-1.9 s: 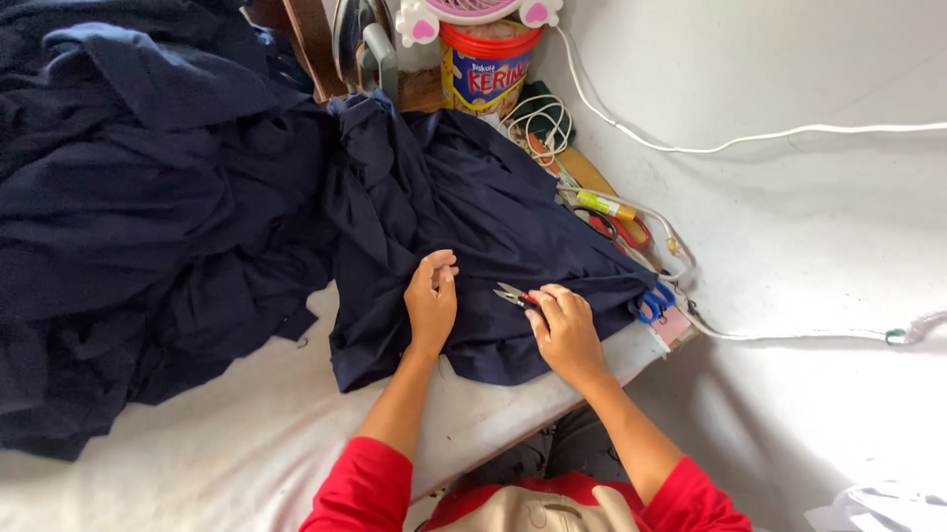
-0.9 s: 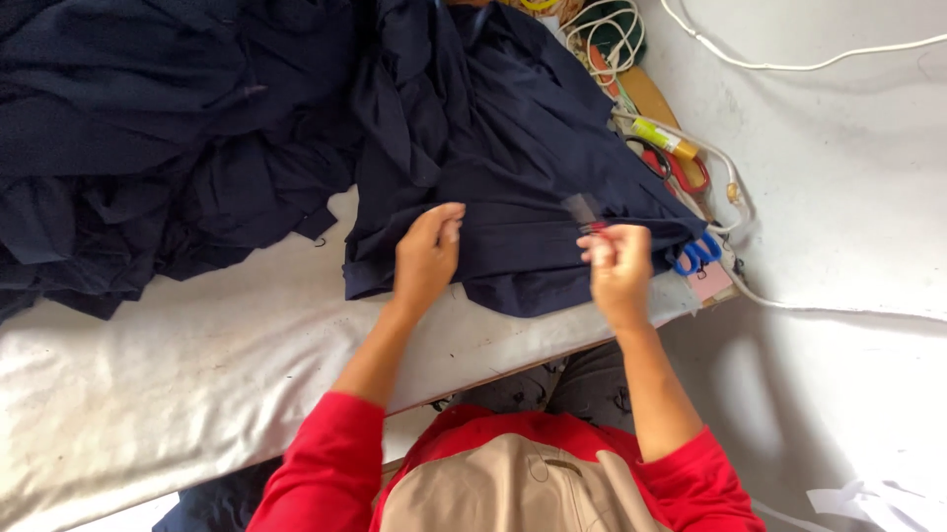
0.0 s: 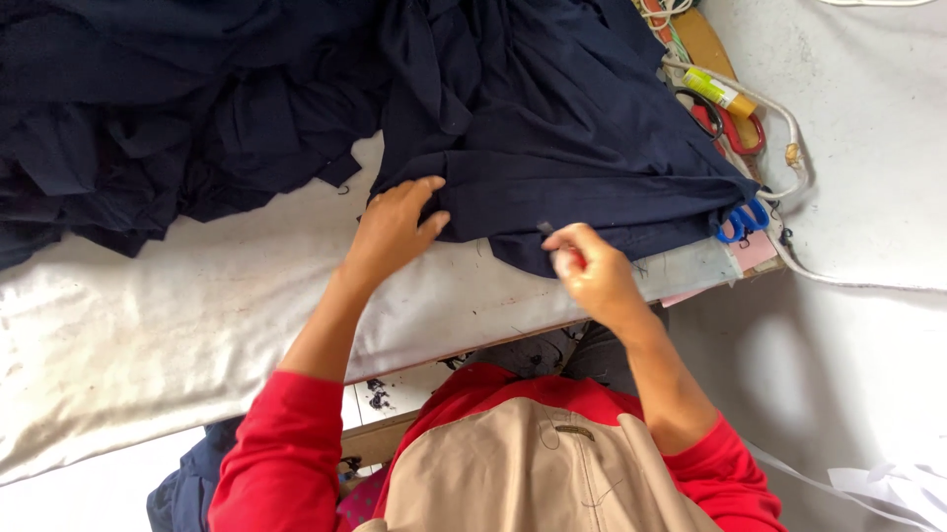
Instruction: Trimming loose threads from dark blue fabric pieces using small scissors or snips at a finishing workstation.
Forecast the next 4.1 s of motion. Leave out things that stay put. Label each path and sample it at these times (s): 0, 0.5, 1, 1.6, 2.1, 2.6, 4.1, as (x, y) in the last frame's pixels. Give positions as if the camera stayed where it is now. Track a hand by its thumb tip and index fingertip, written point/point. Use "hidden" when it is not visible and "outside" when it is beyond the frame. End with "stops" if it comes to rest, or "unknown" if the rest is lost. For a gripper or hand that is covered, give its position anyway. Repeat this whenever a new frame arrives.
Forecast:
red-handled thread snips: (559, 245) (550, 210) (540, 168) (663, 177) (656, 313) (628, 227) (598, 236)
navy blue garment: (533, 133) (534, 131) (543, 120) (455, 123) (478, 142) (475, 136) (455, 141)
left hand: (445, 218)/(442, 181) (428, 188)/(431, 185) (452, 200)/(453, 163) (145, 46)/(149, 36) (492, 229)/(498, 224) (632, 260)/(656, 272) (566, 213)/(555, 240)
right hand: (563, 258)/(549, 245) (511, 308)/(498, 318) (516, 200)/(506, 139) (648, 187)/(660, 171) (642, 315)/(638, 329) (624, 237)/(624, 226) (585, 220)/(583, 206)

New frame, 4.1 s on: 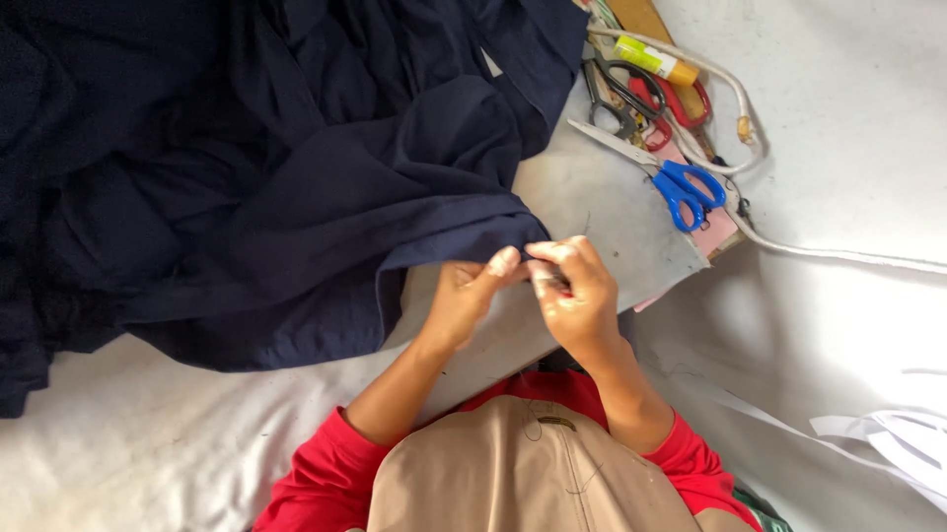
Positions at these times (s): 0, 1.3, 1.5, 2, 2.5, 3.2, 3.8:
red-handled thread snips: (552, 279) (563, 280) (564, 279) (548, 376) (569, 281) (563, 279) (553, 288)
left hand: (510, 253)/(505, 281) (515, 286)/(512, 280) (519, 276)/(517, 273) (513, 245)/(514, 252) (496, 250)/(499, 263) (497, 235)/(485, 261) (519, 258)/(522, 286)
right hand: (533, 260)/(528, 250) (550, 283)/(559, 270) (553, 283)/(558, 277) (524, 375)/(522, 388) (546, 267)/(544, 273) (545, 279)/(557, 267) (530, 290)/(526, 271)

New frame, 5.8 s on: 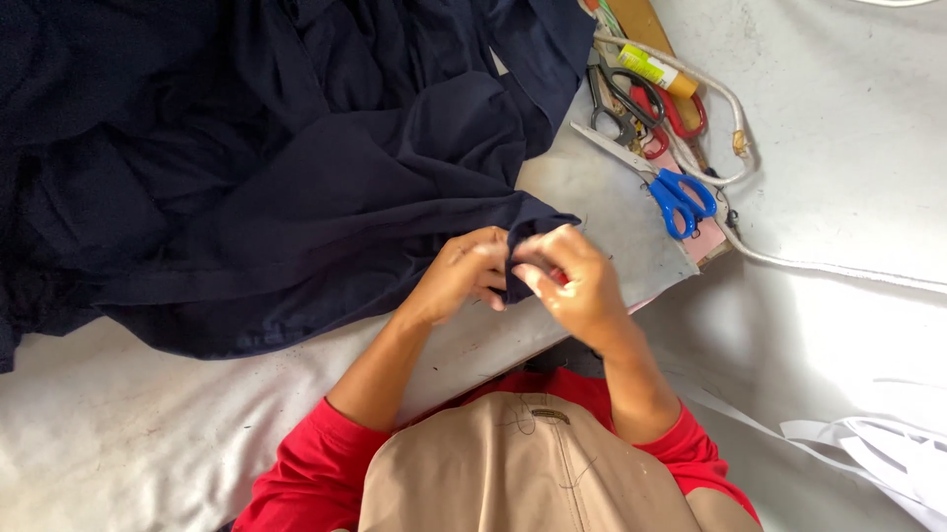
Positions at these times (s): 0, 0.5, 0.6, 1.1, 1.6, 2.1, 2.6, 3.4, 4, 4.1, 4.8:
red-handled thread snips: (549, 270) (581, 194) (565, 158) (560, 265) (567, 268) (572, 277) (567, 277) (573, 281) (563, 263) (569, 261) (580, 271)
left hand: (502, 248)/(510, 257) (520, 255)/(512, 254) (526, 271)/(517, 259) (508, 232)/(538, 248) (520, 242)/(552, 251) (498, 224)/(524, 250) (485, 218)/(529, 232) (512, 238)/(533, 257) (517, 239)/(552, 248) (517, 234)/(553, 246) (509, 231)/(548, 245)
right hand: (519, 266)/(514, 254) (581, 194)/(570, 185) (553, 155)/(537, 133) (539, 262)/(554, 253) (540, 253)/(539, 250) (547, 275)/(548, 284) (548, 276)/(564, 267) (536, 268)/(559, 254) (533, 249)/(529, 244) (534, 251)/(529, 248) (557, 272)/(574, 261)

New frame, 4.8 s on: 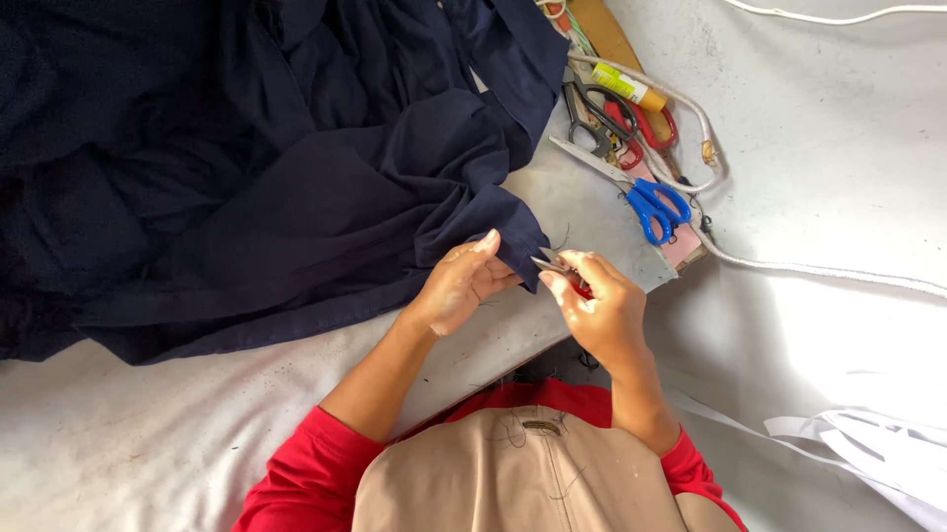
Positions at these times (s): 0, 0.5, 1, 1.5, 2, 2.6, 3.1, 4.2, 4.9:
red-handled thread snips: (564, 272) (556, 269) (547, 337) (566, 325) (563, 277) (549, 276) (644, 214) (434, 235) (526, 264)
navy blue garment: (355, 183) (360, 182) (363, 181) (362, 184) (363, 184) (363, 187) (381, 183) (377, 177) (428, 181)
left hand: (494, 235)/(533, 247) (501, 237)/(533, 253) (485, 225)/(516, 243) (463, 211)/(514, 222) (461, 213)/(507, 227) (479, 221)/(528, 231) (132, 336)/(135, 309) (222, 324)/(144, 332) (355, 338)/(342, 320)
right hand: (542, 274)/(558, 263) (537, 266)/(549, 265) (514, 342)/(515, 352) (524, 342)/(533, 319) (538, 279)/(545, 275) (531, 262)/(538, 256) (639, 211)/(645, 203) (452, 228)/(441, 224) (503, 262)/(497, 262)

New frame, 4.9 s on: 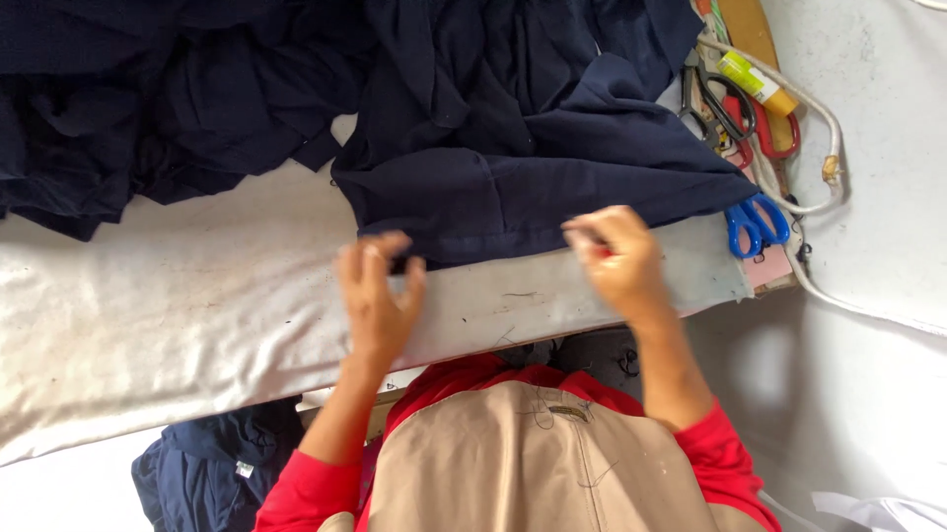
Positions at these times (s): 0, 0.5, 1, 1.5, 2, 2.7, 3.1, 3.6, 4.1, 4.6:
red-handled thread snips: (592, 238) (549, 203) (552, 207) (614, 185) (559, 317) (589, 245) (601, 260) (582, 234) (578, 234) (578, 226)
navy blue garment: (518, 133) (518, 133) (516, 126) (518, 115) (509, 115) (510, 117) (503, 120) stops
left hand: (412, 264)/(406, 241) (494, 269)/(497, 252) (493, 271)/(501, 259) (524, 215)/(520, 211) (514, 191)/(518, 193) (514, 198)/(520, 197) (510, 183)/(523, 184) (514, 188)/(534, 185) (513, 192)/(534, 202) (515, 190)/(534, 209)
right hand: (570, 231)/(564, 228) (531, 217)/(526, 220) (530, 215)/(527, 222) (575, 187)/(571, 205) (531, 325)/(519, 309) (561, 237)/(555, 242) (578, 261)/(578, 247) (560, 237)/(578, 229) (559, 231)/(575, 228) (562, 222)/(569, 222)

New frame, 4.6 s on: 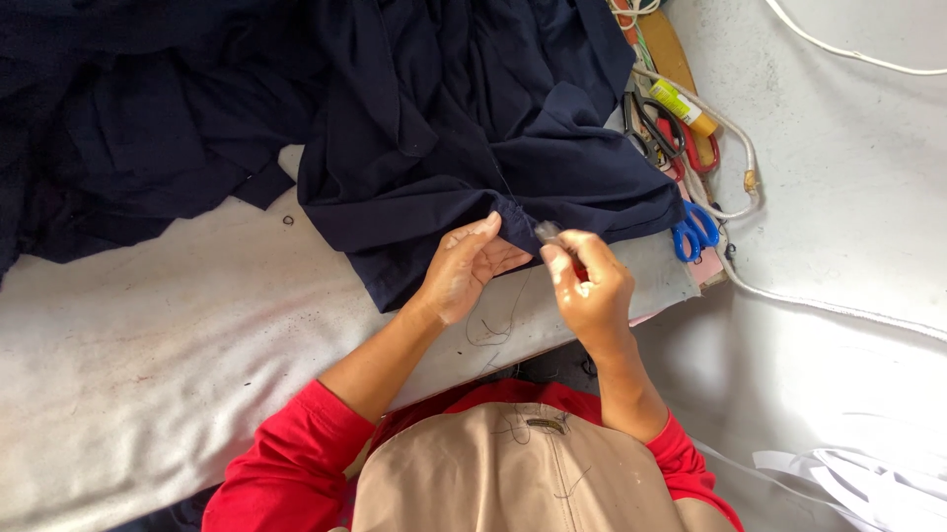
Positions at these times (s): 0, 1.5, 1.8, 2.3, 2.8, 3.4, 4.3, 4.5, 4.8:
red-handled thread snips: (562, 247) (552, 284) (550, 339) (550, 242) (568, 268) (585, 152) (512, 292) (513, 305) (514, 324)
left hand: (498, 216)/(518, 233) (499, 218)/(498, 222) (495, 212)/(497, 215) (496, 212)/(499, 212) (499, 220)/(504, 213) (493, 218)/(494, 210) (501, 219)/(506, 222) (495, 214)/(498, 221) (494, 201)/(494, 209)
right hand: (548, 244)/(553, 244) (522, 281)/(523, 284) (515, 376)/(513, 345) (526, 244)/(543, 236) (524, 289)/(531, 257) (549, 169)/(546, 178) (495, 297)/(489, 290) (611, 433)/(540, 454) (518, 330)/(511, 316)

